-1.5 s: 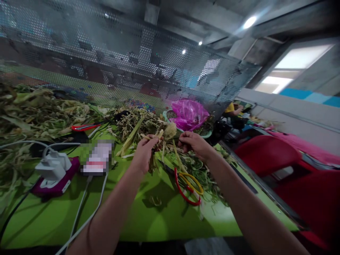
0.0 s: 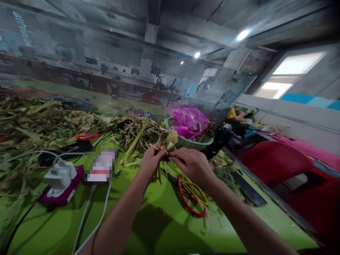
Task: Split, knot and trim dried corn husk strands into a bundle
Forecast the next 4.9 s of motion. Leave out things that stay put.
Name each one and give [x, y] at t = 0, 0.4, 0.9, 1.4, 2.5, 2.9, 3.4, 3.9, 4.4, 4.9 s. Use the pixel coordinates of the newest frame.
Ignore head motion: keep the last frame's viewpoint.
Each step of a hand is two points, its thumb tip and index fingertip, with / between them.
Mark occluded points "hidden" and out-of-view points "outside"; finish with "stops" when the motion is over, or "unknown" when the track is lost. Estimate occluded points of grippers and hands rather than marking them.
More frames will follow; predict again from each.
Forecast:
dried corn husk strand bundle: [164, 154] [171, 155] [164, 154] [169, 156] [169, 155] [173, 154] [172, 156] [167, 159] [165, 160] [170, 159]
left hand: [168, 149]/[166, 151] [176, 161]/[175, 161] [169, 151]/[166, 151] [175, 164]/[173, 166] [168, 157]/[170, 156] [167, 159]/[174, 154] [172, 157]/[171, 159] [165, 157]/[164, 159] [172, 159]/[167, 157] [170, 160]/[166, 160]
right hand: [174, 158]/[171, 158] [177, 152]/[175, 155] [174, 160]/[172, 162] [177, 155]/[173, 158] [172, 153]/[170, 158] [177, 156]/[175, 157] [171, 158]/[171, 160] [176, 159]/[174, 160] [164, 152]/[163, 153] [177, 159]/[177, 158]

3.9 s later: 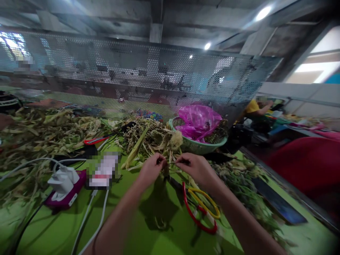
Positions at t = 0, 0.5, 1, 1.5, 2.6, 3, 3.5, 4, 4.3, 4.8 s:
left hand: [166, 161]/[166, 163] [172, 163]/[168, 161] [170, 165]/[166, 165] [172, 166]/[167, 165] [167, 168]/[167, 164] [165, 164]/[170, 161] [167, 163]/[171, 163] [169, 164]/[169, 163] [166, 163]/[163, 162] [169, 160]/[164, 160]
right hand: [178, 164]/[176, 165] [164, 156]/[162, 157] [177, 163]/[178, 162] [174, 165]/[174, 167] [172, 168]/[170, 165] [171, 169]/[170, 164] [173, 167]/[170, 161] [175, 166]/[174, 164] [179, 168]/[178, 168] [178, 167]/[176, 167]

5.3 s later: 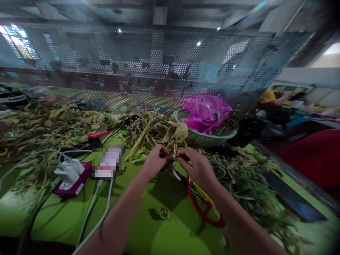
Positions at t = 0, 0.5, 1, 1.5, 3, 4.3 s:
left hand: [173, 158]/[168, 154] [174, 162]/[173, 160] [173, 160]/[172, 160] [173, 158]/[172, 156] [172, 158]/[173, 159] [173, 157]/[172, 157]

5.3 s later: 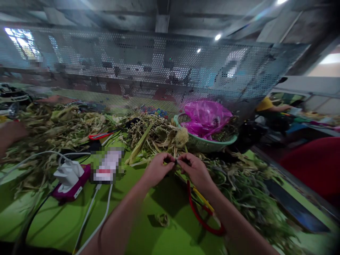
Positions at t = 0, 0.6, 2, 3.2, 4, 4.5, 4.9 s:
left hand: [173, 163]/[174, 162] [174, 161]/[176, 159] [170, 155]/[167, 159] [182, 167]/[181, 162] [180, 164]/[176, 162] [178, 160]/[176, 158] [180, 162]/[176, 157]
right hand: [178, 160]/[178, 162] [177, 161]/[178, 162] [182, 156]/[180, 161] [190, 152]/[190, 154] [179, 161]/[179, 159] [183, 157]/[180, 155] [181, 158]/[182, 159]

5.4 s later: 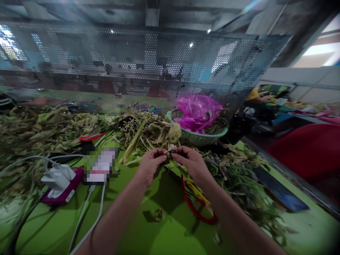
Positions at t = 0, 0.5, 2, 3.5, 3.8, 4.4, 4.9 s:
dried corn husk strand bundle: [169, 154] [166, 156] [160, 151] [161, 152] [162, 152] [164, 153] [165, 154]
scissors with red and yellow handles: [189, 189] [189, 189] [209, 172] [195, 169] [192, 166] stops
left hand: [170, 156]/[166, 153] [164, 153]/[163, 151] [158, 150]/[158, 148] [162, 151]/[161, 151] [163, 152]/[164, 152] [163, 154]/[166, 153] [164, 155]/[166, 154]
right hand: [172, 154]/[173, 154] [188, 163]/[186, 161] [203, 180]/[198, 162] [192, 178]/[187, 165] [191, 176]/[189, 162] [194, 174]/[190, 161] [192, 173]/[190, 159]

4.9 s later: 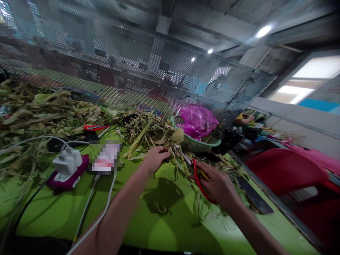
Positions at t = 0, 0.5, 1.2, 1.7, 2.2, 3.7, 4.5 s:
dried corn husk strand bundle: [172, 154] [168, 151] [172, 153] [173, 154] [177, 158] [177, 153] [168, 147]
scissors with red and yellow handles: [195, 168] [200, 170] [193, 166] [196, 165] [196, 151] [189, 151] [186, 160]
left hand: [172, 154]/[172, 154] [169, 149]/[168, 148] [173, 155]/[174, 154] [175, 154]/[174, 154] [177, 155]/[177, 152] [178, 152]/[174, 150] [170, 145]/[168, 143]
right hand: [194, 174]/[193, 161] [198, 180]/[198, 164] [191, 172]/[192, 159] [192, 170]/[193, 160] [186, 157]/[189, 148] [183, 156]/[185, 147] [179, 161]/[175, 155]

